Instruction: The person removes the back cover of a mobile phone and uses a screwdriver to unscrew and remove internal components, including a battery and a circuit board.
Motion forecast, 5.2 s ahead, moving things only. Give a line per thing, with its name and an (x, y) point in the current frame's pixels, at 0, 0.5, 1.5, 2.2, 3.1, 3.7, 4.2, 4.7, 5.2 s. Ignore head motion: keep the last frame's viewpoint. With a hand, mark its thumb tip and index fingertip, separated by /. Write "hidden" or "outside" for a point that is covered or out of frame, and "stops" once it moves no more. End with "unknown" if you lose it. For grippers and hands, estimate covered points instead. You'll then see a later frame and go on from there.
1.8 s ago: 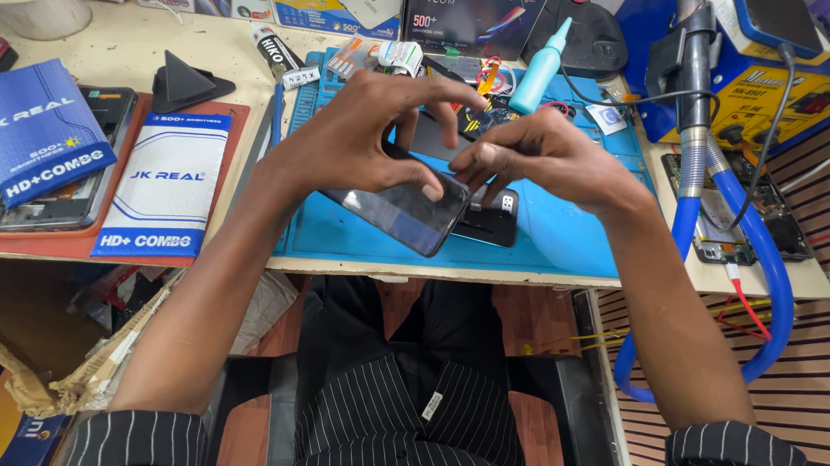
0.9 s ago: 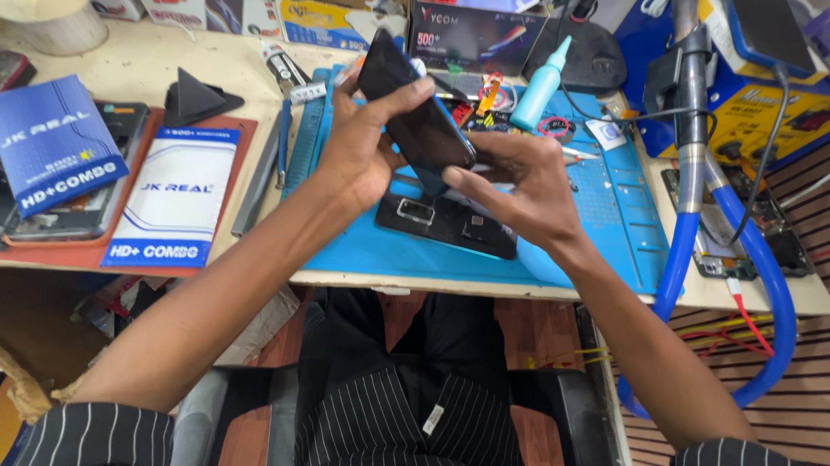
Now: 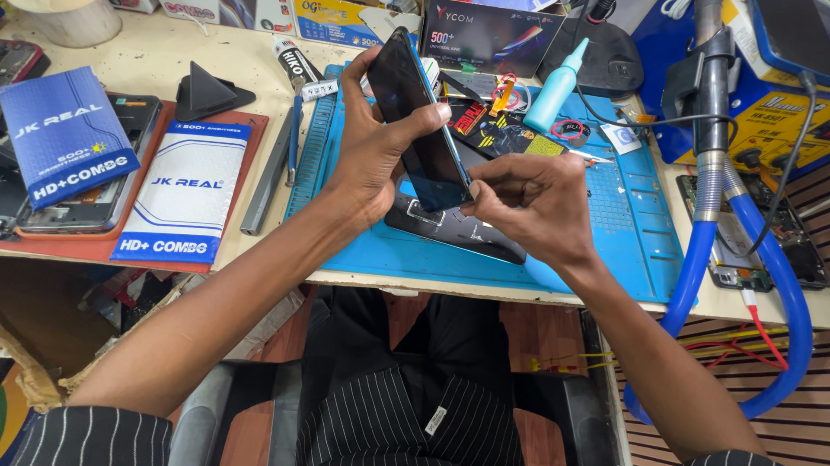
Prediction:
black smartphone with blue frame: (419, 120) (413, 114) (413, 130) (409, 128) (411, 123) (448, 156) (452, 183) (437, 194) (425, 204)
printed plastic screen protector sheet: (499, 133) (499, 133) (544, 99) (546, 101) (533, 122) (541, 87) (578, 75) (549, 85) (523, 94)
left hand: (441, 116)/(381, 53) (424, 92)/(411, 78) (443, 122)/(398, 88) (444, 123)/(395, 82) (437, 123)/(353, 72) (474, 152)/(420, 77) (476, 187)/(456, 90) (460, 203)/(473, 106) (482, 184)/(483, 151)
right hand: (476, 185)/(469, 174) (535, 161)/(522, 135) (503, 161)/(495, 147) (486, 173)/(490, 158) (479, 173)/(493, 155) (493, 146)/(500, 146) (519, 129)/(519, 117) (516, 154)/(514, 137) (504, 166)/(507, 150)

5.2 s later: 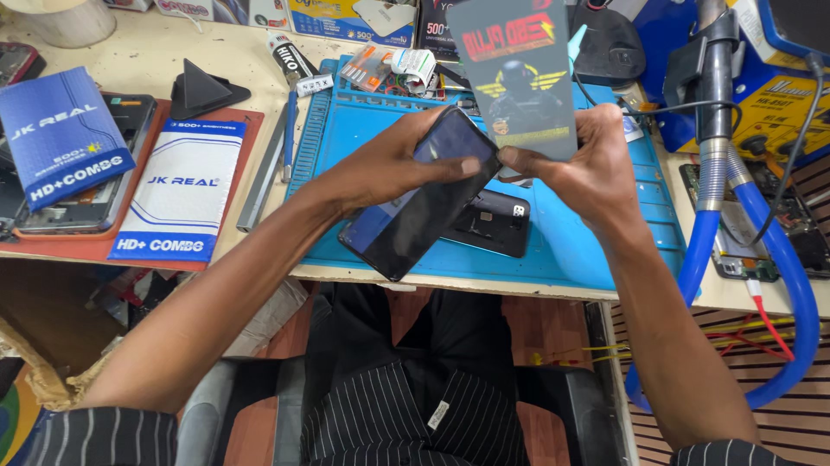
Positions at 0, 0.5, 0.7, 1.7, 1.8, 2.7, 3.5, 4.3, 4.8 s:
black smartphone with blue frame: (421, 194) (414, 194) (422, 197) (403, 253) (402, 256) (439, 163) (480, 137) (442, 163) (445, 167)
printed plastic screen protector sheet: (519, 78) (509, 82) (515, 74) (492, 63) (498, 96) (466, 139) stops
left hand: (478, 173)/(480, 139) (472, 182)/(472, 145) (467, 184)/(478, 147) (439, 268)/(469, 203) (420, 274)/(467, 207) (456, 107)/(462, 90) (464, 161)/(458, 88) (485, 189)/(477, 88) (484, 191)/(469, 93)
right hand: (501, 154)/(504, 138) (500, 149)/(500, 136) (515, 130)/(513, 128) (519, 110)/(518, 119) (511, 128)/(523, 121) (512, 130)/(496, 155) (564, 126)/(550, 141) (525, 115)/(510, 126) (531, 128)/(504, 121)

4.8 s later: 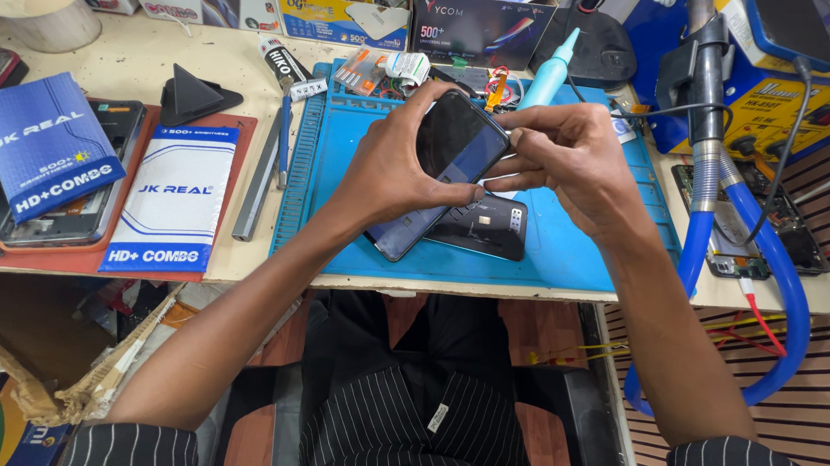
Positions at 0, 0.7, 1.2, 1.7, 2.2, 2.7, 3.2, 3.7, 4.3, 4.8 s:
black smartphone with blue frame: (437, 175) (412, 148) (408, 145) (399, 136) (433, 155) (427, 185) (380, 205) (382, 210) (417, 195) (428, 192)
small orange screwdriver: hidden (567, 166) (567, 166) (567, 166) (565, 169) (563, 170) (561, 172) (563, 115) (531, 124) (505, 168)
left hand: (477, 198)/(460, 101) (450, 135)/(414, 81) (447, 127)/(404, 79) (442, 119)/(388, 71) (371, 70)/(335, 17) (445, 244)/(500, 151) (364, 277)/(449, 214) (370, 287)/(455, 222) (436, 248)/(463, 194) (443, 252)/(459, 201)
right hand: (522, 135)/(495, 128) (446, 182)/(439, 175) (444, 176)/(433, 170) (437, 195)/(428, 167) (507, 165)/(493, 146) (480, 163)/(467, 173) (556, 192)/(546, 162) (570, 84)/(583, 87) (544, 140)/(565, 139) (492, 177)/(496, 163)

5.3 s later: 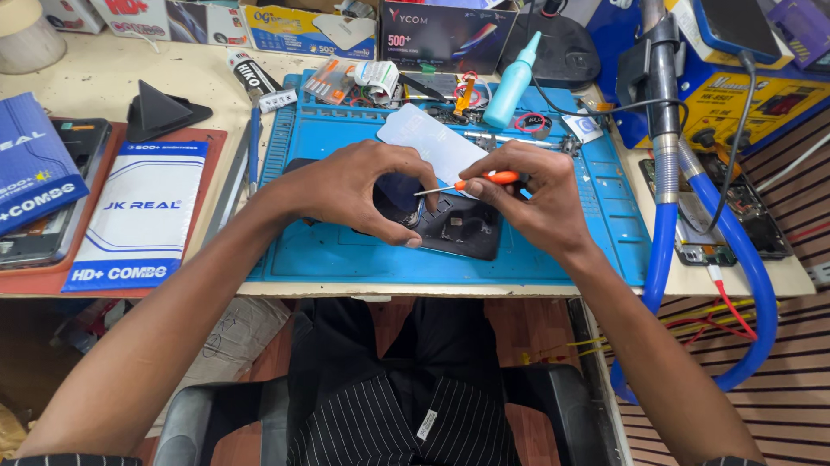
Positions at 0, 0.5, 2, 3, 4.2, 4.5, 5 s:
small orange screwdriver: (477, 183) (488, 185) (474, 184) (477, 181) (475, 184) (467, 179) (457, 194)
left hand: (411, 248)/(429, 206) (410, 241)/(426, 198) (413, 241)/(421, 189) (413, 232)/(414, 179) (405, 237)/(409, 185) (408, 235)/(412, 183) (418, 243)/(421, 162)
right hand: (467, 189)/(468, 174) (482, 185)/(482, 173) (471, 186)/(473, 179) (484, 169)/(477, 154) (472, 185)/(465, 161) (492, 185)/(459, 167) (432, 202)/(430, 180)

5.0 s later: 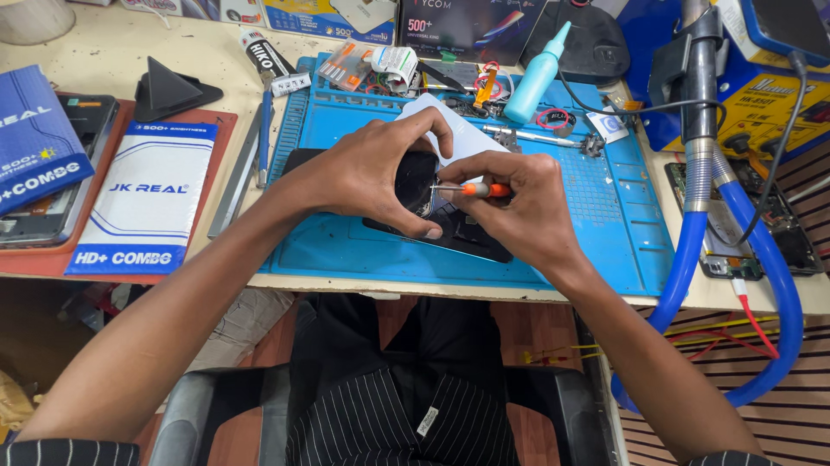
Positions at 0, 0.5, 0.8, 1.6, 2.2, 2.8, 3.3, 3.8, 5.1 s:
black smartphone with blue frame: (409, 180) (410, 186) (409, 189) (407, 191) (404, 193) (400, 190) (396, 183) stops
small orange screwdriver: (477, 189) (475, 192) (460, 203) (487, 192) (492, 202) (520, 163) (510, 150) (541, 137) (486, 181)
left hand: (434, 239)/(441, 153) (433, 243)/(441, 154) (430, 250)/(444, 148) (423, 248)/(438, 157) (423, 253)/(438, 160) (418, 250)/(431, 176) (415, 247)/(430, 163) (416, 245)/(422, 189) (417, 246)/(428, 198)
right hand: (450, 196)/(449, 173) (448, 195)/(447, 185) (441, 211)/(448, 192) (465, 204)/(468, 191) (463, 222)/(475, 205) (484, 176)/(475, 181) (491, 173)/(481, 172) (519, 155)/(513, 166) (487, 174)/(492, 165)

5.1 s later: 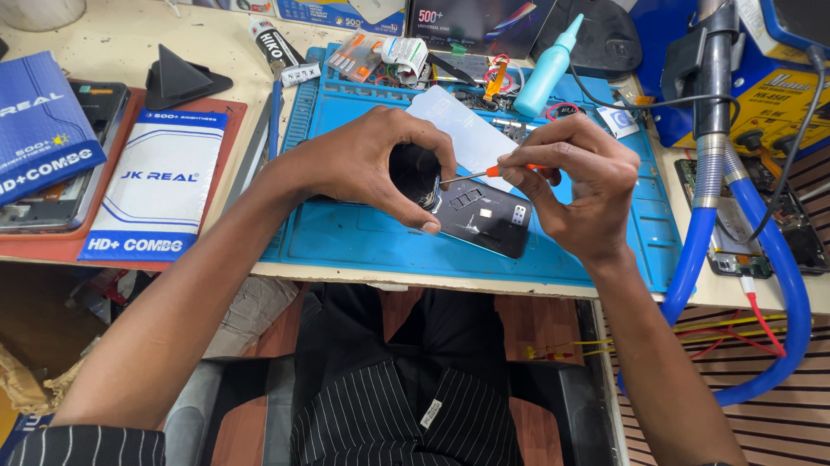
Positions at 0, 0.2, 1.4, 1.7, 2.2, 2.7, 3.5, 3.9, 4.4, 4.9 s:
small orange screwdriver: (501, 171) (499, 170) (504, 173) (505, 172) (502, 169) (503, 171) (512, 167) (505, 174) (507, 176) (515, 150)
left hand: (430, 235)/(441, 187) (429, 230)/(437, 186) (445, 218)/(440, 176) (443, 220)/(438, 176) (440, 217)/(435, 174) (440, 218)/(438, 174) (440, 219)/(448, 169) (439, 218)/(446, 168) (438, 218)/(448, 169) (444, 228)/(468, 151)
right hand: (502, 163)/(508, 155) (504, 162)/(504, 155) (517, 159)/(504, 161) (515, 163)/(501, 164) (521, 153)/(503, 146) (522, 155)/(504, 142) (509, 169)/(505, 146) (524, 156)/(503, 148) (512, 173)/(501, 164) (509, 148)/(509, 143)

